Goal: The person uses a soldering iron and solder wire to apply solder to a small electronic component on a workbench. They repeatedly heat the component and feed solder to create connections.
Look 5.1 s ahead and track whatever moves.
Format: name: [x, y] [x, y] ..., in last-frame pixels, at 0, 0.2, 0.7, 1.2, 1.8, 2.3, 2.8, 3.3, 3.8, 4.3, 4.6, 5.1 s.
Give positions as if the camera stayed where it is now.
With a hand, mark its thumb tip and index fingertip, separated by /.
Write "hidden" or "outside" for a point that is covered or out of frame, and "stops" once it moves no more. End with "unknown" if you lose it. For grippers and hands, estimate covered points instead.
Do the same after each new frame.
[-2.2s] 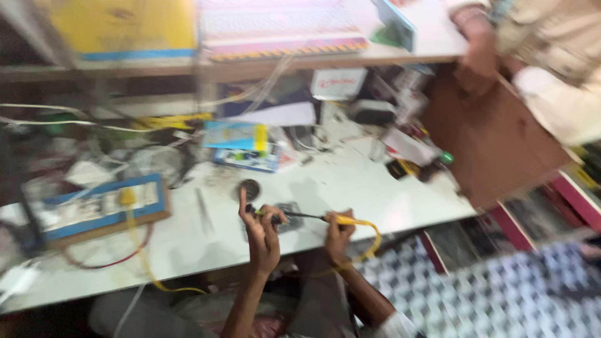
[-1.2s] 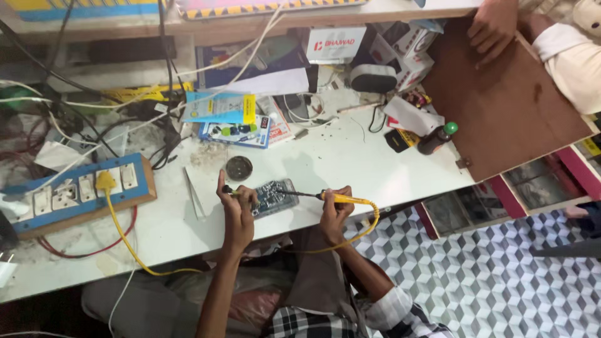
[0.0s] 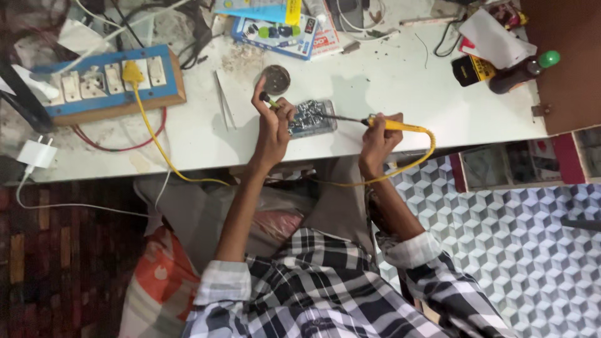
right hand: [380, 115]/[381, 126] [380, 118]/[381, 128] [378, 118]/[378, 126] [377, 120]/[376, 129] [380, 120]/[381, 131] [383, 121]/[383, 132] [383, 120]/[383, 131] [384, 118]/[383, 128] [385, 119]/[383, 129] [384, 118]/[382, 128] [385, 117]/[384, 127] [394, 115]/[391, 125]

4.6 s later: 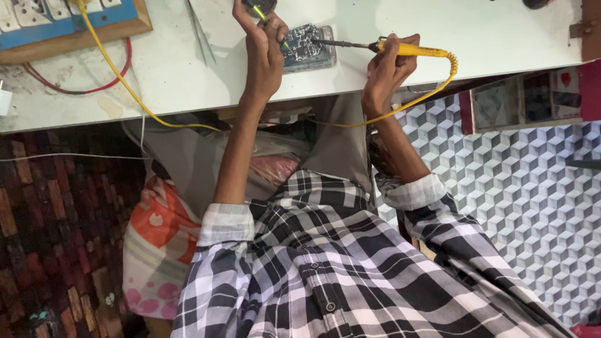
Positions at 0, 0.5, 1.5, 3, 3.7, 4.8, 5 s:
yellow soldering iron: [387, 47] [396, 43] [397, 55] [398, 55] [387, 50] [398, 33] [402, 25]
green and black screwdriver: [266, 19] [270, 20] [271, 28] [269, 25] [270, 24] [267, 10] [270, 4]
left hand: [272, 23]/outside [276, 23]/outside [272, 23]/outside [272, 22]/outside [275, 27]/outside [278, 6]/outside [277, 11]/outside
right hand: [394, 35]/[392, 49] [405, 33]/[400, 47] [406, 43]/[402, 56] [409, 40]/[405, 52] [394, 39]/[396, 50] [404, 16]/[400, 31] [399, 10]/[395, 26]

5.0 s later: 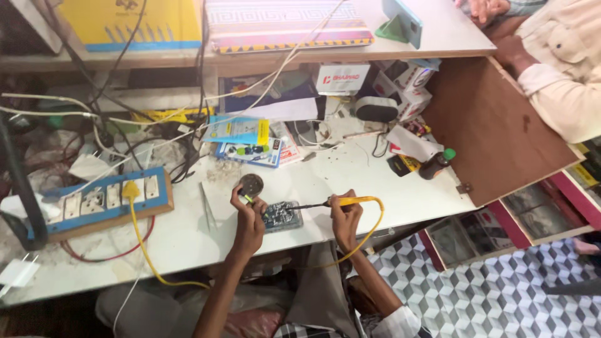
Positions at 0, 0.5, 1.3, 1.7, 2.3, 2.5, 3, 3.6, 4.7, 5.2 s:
yellow soldering iron: [337, 203] [320, 184] [326, 197] [324, 213] [328, 207] [327, 216] [331, 223] [335, 210] [338, 221] [341, 243]
green and black screwdriver: [252, 202] [250, 202] [247, 197] [239, 210] [248, 199] [246, 202] [245, 209] [248, 196] [246, 211] [248, 237]
right hand: [332, 196]/[333, 204] [310, 181]/[315, 183] [322, 193]/[325, 197] [321, 207]/[324, 208] [322, 202]/[324, 209] [323, 208]/[327, 213] [332, 208]/[330, 215] [338, 210]/[337, 215] [340, 218]/[338, 220] [336, 239]/[337, 237]

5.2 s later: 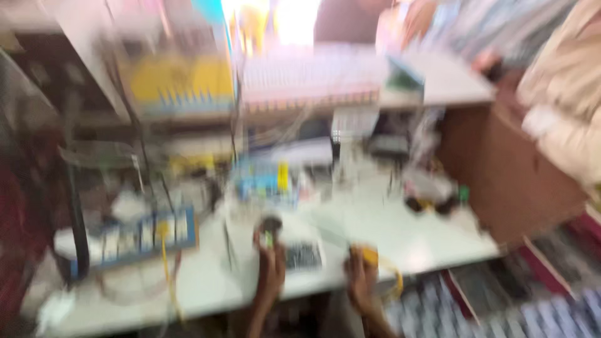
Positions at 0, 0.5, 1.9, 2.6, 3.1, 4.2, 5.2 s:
yellow soldering iron: [362, 252] [350, 225] [359, 210] [353, 227] [348, 230] [351, 211] [358, 208]
green and black screwdriver: [269, 241] [270, 216] [269, 212] [265, 224] [262, 221] [265, 215] [265, 214]
left hand: [277, 208]/[260, 191] [274, 215]/[263, 198] [276, 216]/[263, 200] [272, 220]/[259, 208] [270, 219]/[255, 206] [276, 222]/[262, 207] [275, 217]/[261, 205]
right hand: [357, 248]/[358, 246] [350, 224]/[349, 221] [366, 208]/[356, 208] [355, 221]/[352, 224] [356, 220]/[353, 228] [352, 213]/[353, 211] [355, 209]/[359, 208]

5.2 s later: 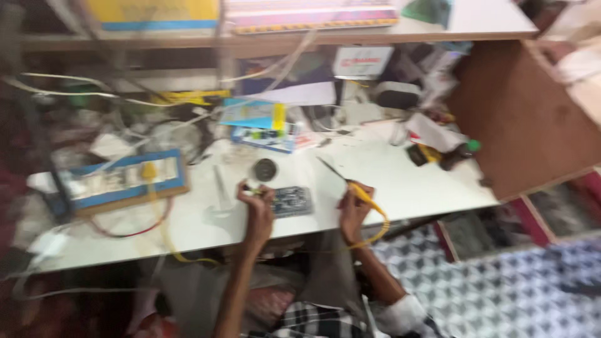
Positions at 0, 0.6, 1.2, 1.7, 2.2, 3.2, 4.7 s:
yellow soldering iron: [354, 187] [348, 186] [351, 188] [354, 198] [354, 197] [346, 191] [338, 196]
green and black screwdriver: [257, 192] [252, 191] [253, 190] [351, 145] [327, 155] [245, 183] [258, 183]
left hand: [267, 195]/[253, 183] [266, 194]/[251, 181] [262, 192]/[247, 178] [370, 151]/[331, 81] [335, 161]/[343, 100] [245, 182]/[254, 178] [264, 184]/[252, 168]
right hand: [351, 187]/[355, 187] [349, 187]/[353, 185] [346, 188]/[349, 187] [346, 191]/[350, 187] [335, 190]/[337, 188] [348, 185]/[344, 189] [335, 195]/[339, 192]

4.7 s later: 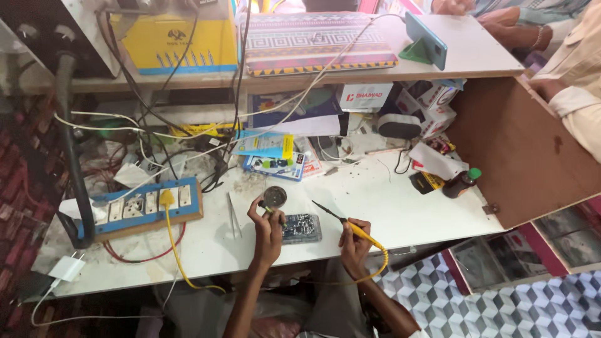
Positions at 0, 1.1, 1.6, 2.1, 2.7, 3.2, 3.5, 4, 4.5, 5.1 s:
yellow soldering iron: [349, 225] [350, 229] [353, 233] [350, 230] [352, 239] [351, 230] [353, 224] [350, 223] [361, 220] [359, 223]
green and black screwdriver: [270, 211] [311, 163] [408, 135] [275, 207] [294, 189] [270, 224] [265, 225] [274, 225] [250, 220] [259, 213]
left hand: [277, 212]/[266, 197] [305, 162]/[303, 135] [372, 130]/[368, 89] [268, 193]/[263, 182] [295, 200]/[298, 168] [277, 225]/[263, 210] [271, 223]/[259, 211] [286, 222]/[268, 212] [251, 218]/[243, 208] [260, 213]/[256, 203]
right hand: [347, 224]/[350, 221] [349, 233]/[352, 229] [350, 229]/[352, 228] [349, 228]/[351, 227] [352, 230]/[353, 230] [349, 227]/[350, 225] [349, 222]/[351, 216] [347, 225]/[353, 221] [368, 213]/[362, 220] [365, 218]/[361, 225]

